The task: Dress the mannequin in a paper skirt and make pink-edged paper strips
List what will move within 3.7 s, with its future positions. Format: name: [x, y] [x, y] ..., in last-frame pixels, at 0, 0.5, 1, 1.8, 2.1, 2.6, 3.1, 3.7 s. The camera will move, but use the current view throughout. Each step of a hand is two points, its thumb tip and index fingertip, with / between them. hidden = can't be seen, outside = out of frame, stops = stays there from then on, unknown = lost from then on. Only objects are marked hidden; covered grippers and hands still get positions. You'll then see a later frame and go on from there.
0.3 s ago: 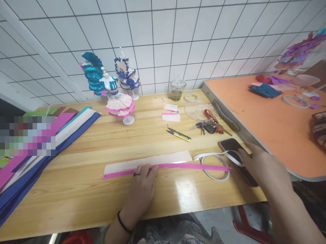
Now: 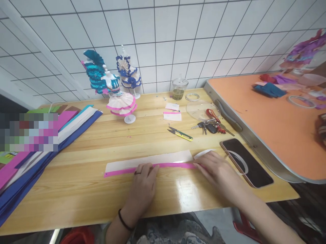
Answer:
right hand: [198, 165]/[194, 164] [193, 165]/[193, 170] [196, 160]/[196, 166] stops

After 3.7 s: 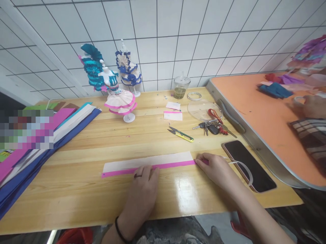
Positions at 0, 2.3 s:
left hand: [154, 179]/[160, 171] [143, 198]/[140, 176]
right hand: [198, 160]/[199, 166] [192, 180]/[191, 173]

